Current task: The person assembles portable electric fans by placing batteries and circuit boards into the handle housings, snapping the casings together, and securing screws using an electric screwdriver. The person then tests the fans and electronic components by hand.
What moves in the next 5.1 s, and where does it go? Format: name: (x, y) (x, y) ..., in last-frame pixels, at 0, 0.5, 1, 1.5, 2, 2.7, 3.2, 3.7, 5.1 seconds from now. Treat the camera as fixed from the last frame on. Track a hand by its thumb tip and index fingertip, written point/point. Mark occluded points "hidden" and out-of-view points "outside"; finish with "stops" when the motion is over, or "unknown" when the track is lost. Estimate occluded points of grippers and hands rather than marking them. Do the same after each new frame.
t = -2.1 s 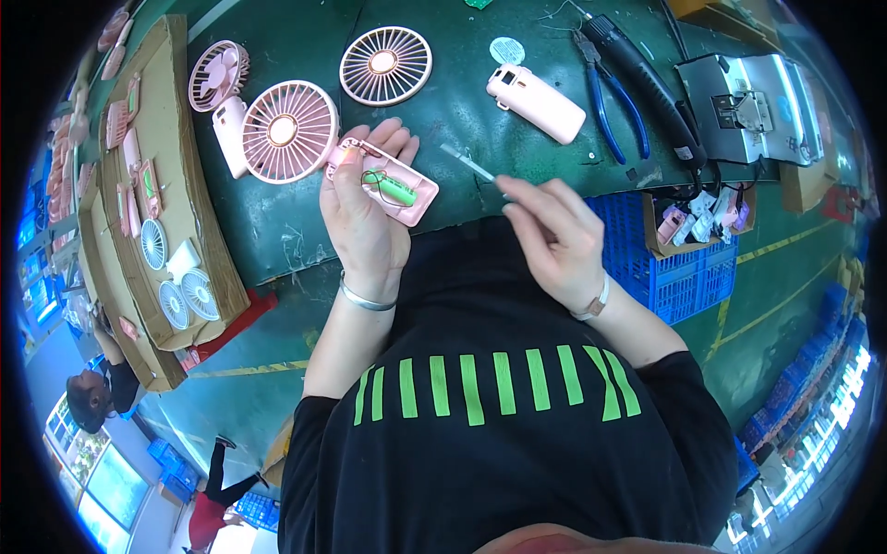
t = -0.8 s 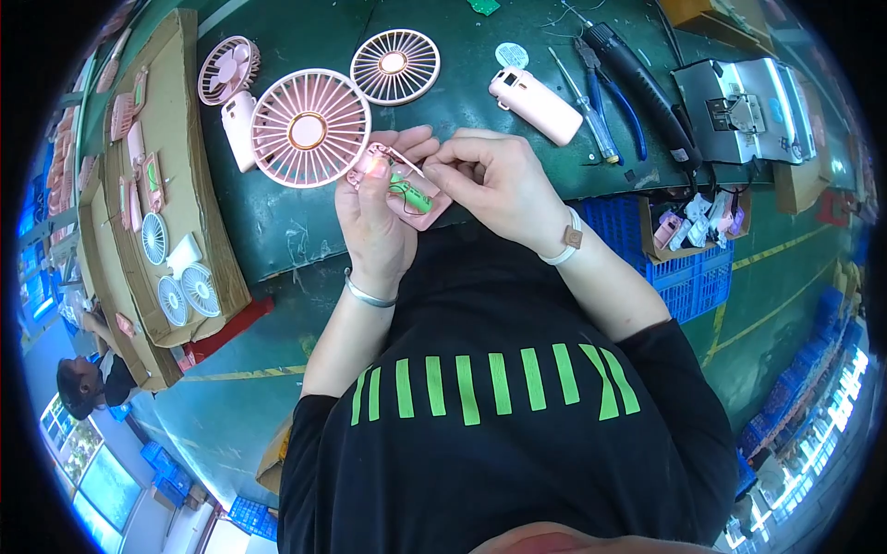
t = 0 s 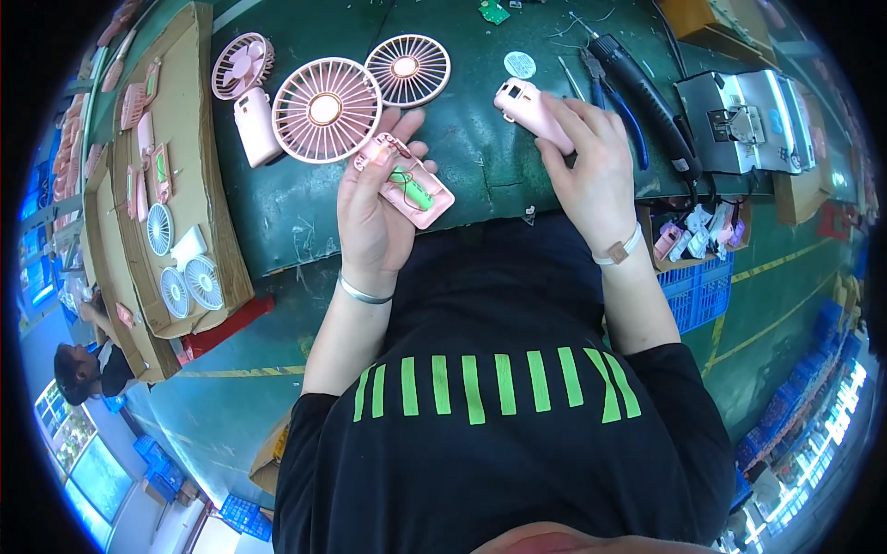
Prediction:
pink handheld fan: (360, 138) (364, 146) (375, 146) (397, 146) (431, 141) (413, 160) (432, 174) (457, 172) (481, 176)
pink handle cover: (534, 114) (433, 178) (429, 186) (440, 208) (479, 208) hidden hidden hidden hidden
black electric screwdriver: (646, 102) (646, 102) (646, 102) (646, 102) (646, 102) (731, 133) (718, 184) (804, 472) (683, 441)
left hand: (381, 147)/(393, 114) (368, 159)/(404, 126) (418, 162)/(411, 134) (425, 178)/(426, 136) (471, 193)/(470, 138) (440, 228)/(469, 167) (489, 210)/(501, 180) (504, 207)/(517, 182) (520, 226)/(534, 208)
right hand: (551, 141)/(550, 100) (455, 215)/(455, 161) (453, 227)/(452, 173) (465, 229)/(454, 248) (689, 160)/(649, 154) (828, 247)/(788, 165) (798, 215)/(614, 122) (752, 390)/(704, 271) (643, 395)/(657, 365)

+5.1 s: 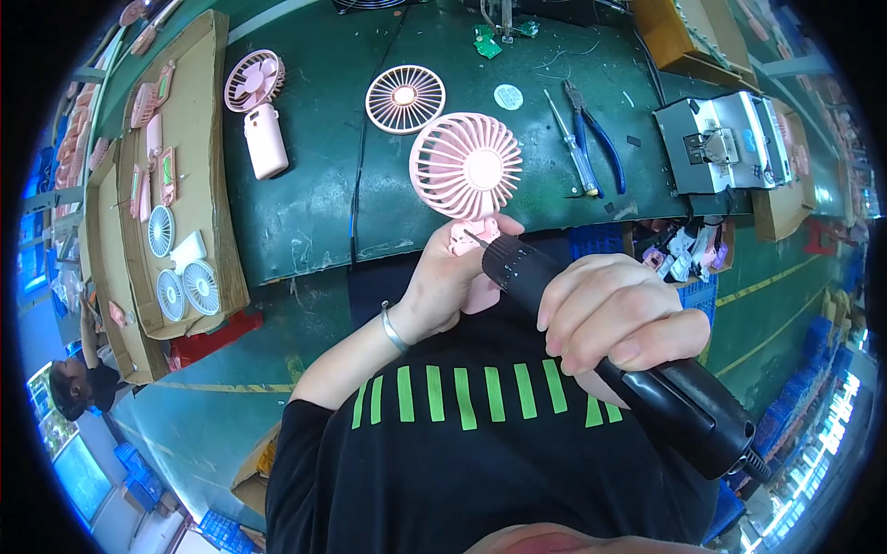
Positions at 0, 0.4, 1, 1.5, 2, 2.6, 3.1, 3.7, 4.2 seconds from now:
pink handheld fan: (468, 197) (469, 202) (445, 188) (233, 50) outside stops
black electric screwdriver: (617, 346) (608, 357) (604, 356) (636, 243) (647, 249) (653, 225) (643, 223) (643, 224) (674, 158)
pink fan head: (144, 105) (144, 105) (144, 105) (144, 105) (144, 105) (144, 110) (131, 106) (418, 204) (422, 194)
left hand: (504, 245)/(517, 230) (504, 250)/(518, 231) (484, 227)/(492, 213) (253, 57)/(255, 57) (150, 100)/(136, 94) (151, 94)/(136, 114) (133, 95)/(126, 111) (411, 253)/(408, 178) (437, 216)/(401, 161)
right hand: (614, 385)/(624, 354) (627, 389)/(623, 357) (666, 379)/(646, 322) (684, 308)/(608, 190) (690, 312)/(633, 211) (680, 296)/(608, 191) (667, 264)/(586, 183) (579, 227)/(618, 173) (689, 160)/(654, 151)

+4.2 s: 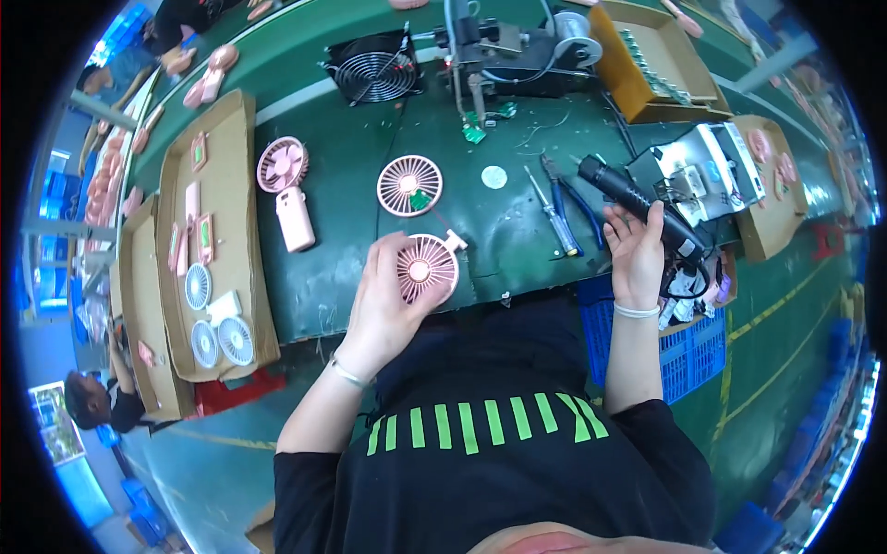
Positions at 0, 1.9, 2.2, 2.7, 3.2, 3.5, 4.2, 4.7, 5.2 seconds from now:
black electric screwdriver: (643, 208) (615, 206) stops
pink fan head: (424, 269) (391, 272) stops
small green circuit board: (419, 201) (348, 207) (348, 207) (348, 207) (348, 207) (349, 195) (439, 238) (456, 255) (471, 253)
pink handle housing with green battery: (205, 237) (203, 242) (251, 240) (485, 321) (506, 272) (500, 279) (495, 229) (503, 235) (493, 232)
left hand: (438, 287)/(406, 242) (207, 251)/(205, 238) (223, 243)/(219, 239) (468, 299)/(466, 285) (354, 210)/(341, 217) (353, 202)/(348, 210) (437, 253)/(425, 245) (449, 264)/(443, 247) (460, 271)/(461, 246)
right hand: (659, 206)/(627, 204) (474, 256)/(474, 248) (489, 248)/(484, 237) (480, 299)/(465, 278) (507, 262)/(507, 258) (501, 266)/(504, 260) (479, 253)/(485, 250) (479, 258)/(488, 261) (482, 258)/(491, 258)

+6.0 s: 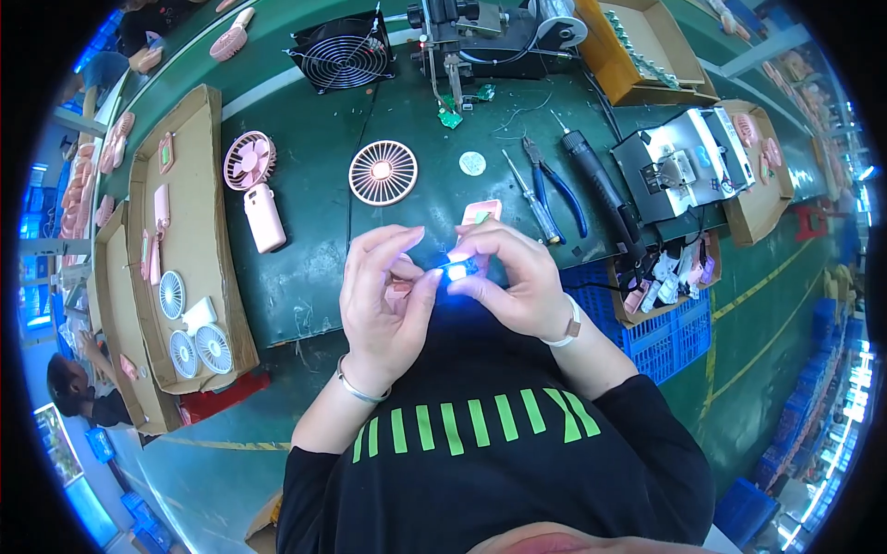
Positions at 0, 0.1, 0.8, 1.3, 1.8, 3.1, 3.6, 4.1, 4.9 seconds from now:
pink fan head: (402, 284) (402, 284) (366, 269) (363, 296) (373, 298) (381, 290) (381, 287) (372, 283) (365, 280)
small green circuit board: (455, 267) (463, 274) (508, 243) (525, 240) (541, 235) (548, 256) (533, 266) stops
pink handle housing with green battery: (481, 222) (464, 247) hidden hidden hidden (514, 240) (505, 248) (501, 252) (496, 263)
left hand: (426, 276)/(415, 233) (423, 278)/(414, 234) (407, 301)/(325, 226) (415, 313)/(278, 297) (426, 325)/(301, 304) (436, 315)/(311, 297) (432, 315)/(315, 293) (425, 315)/(307, 282) (418, 313)/(299, 280)
right hand: (458, 284)/(458, 253) (460, 287)/(463, 257) (484, 255)/(497, 228) (500, 248)/(507, 223) (495, 251)/(509, 219) (505, 278)/(532, 246) (494, 289)/(529, 254) stops

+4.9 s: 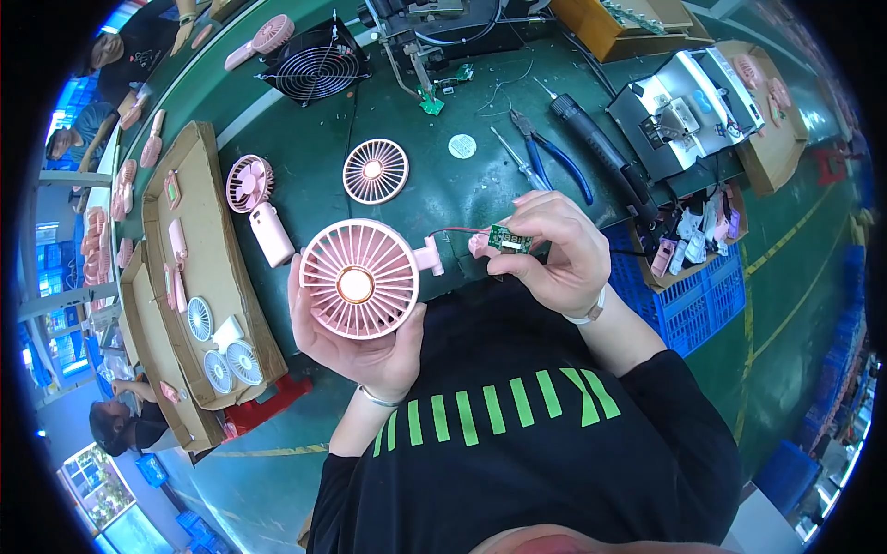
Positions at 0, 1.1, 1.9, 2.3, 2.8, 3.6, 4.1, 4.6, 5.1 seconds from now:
pink fan head: (359, 280) (377, 242) (394, 234) (381, 248) (386, 259) (385, 258) (385, 258) (381, 259) (664, 206)
small green circuit board: (509, 241) (470, 230) (482, 218) (478, 218) (495, 216) (492, 217) (493, 216) (489, 216) (752, 218)
pink handle housing with green battery: (484, 244) (469, 240) (479, 238) (490, 233) (480, 220) (476, 225) (479, 228) (475, 227) (690, 263)
left hand: (416, 304)/(296, 289) (418, 261)/(339, 238) (430, 257)/(360, 230) (423, 268)/(349, 245) (437, 272)/(361, 267) (434, 270)/(361, 265) (433, 269)/(362, 262) (431, 270)/(359, 263) (411, 275)/(387, 230)
right hand: (487, 270)/(513, 226) (469, 244)/(475, 222) (481, 229)/(490, 211) (474, 232)/(487, 209) (497, 222)/(504, 204) (487, 230)/(504, 207) (489, 228)/(502, 203) (484, 226)/(497, 206) (739, 219)/(769, 207)

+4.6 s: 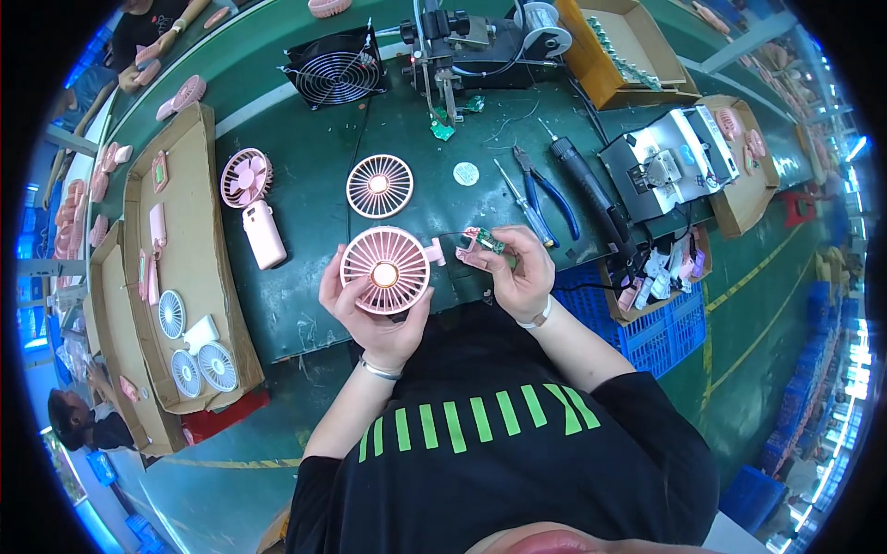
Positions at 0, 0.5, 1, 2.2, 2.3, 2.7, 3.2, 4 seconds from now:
pink fan head: (384, 271) (657, 245) (743, 165) hidden hidden hidden hidden hidden
small green circuit board: (489, 242) (727, 257) hidden hidden hidden hidden hidden hidden
pink handle housing with green battery: (475, 251) (674, 291) hidden hidden hidden hidden hidden hidden
pink handle housing with green battery: (144, 274) (144, 274) (144, 274) (144, 274) (144, 274) (156, 264) (154, 274) (181, 199)
pink handle housing half: (154, 280) (154, 280) (154, 280) (154, 280) (154, 280) (154, 280) (154, 280) (182, 201)
pink handle cover: (157, 224) (157, 224) (157, 224) (157, 224) (157, 224) (157, 224) (157, 224) (185, 191)
left hand: (428, 288)/(364, 273) (410, 291)/(389, 245) (411, 274)/(398, 244) (312, 231)/(297, 207) (243, 221)/(226, 201) (168, 264)/(150, 263) (156, 276)/(151, 282) (195, 200)/(173, 198)
right hand: (483, 251)/(498, 234) (716, 258)/(741, 248) (760, 157)/(763, 161) (506, 249)/(507, 273) (494, 246)/(503, 269) (478, 255)/(499, 269) stops

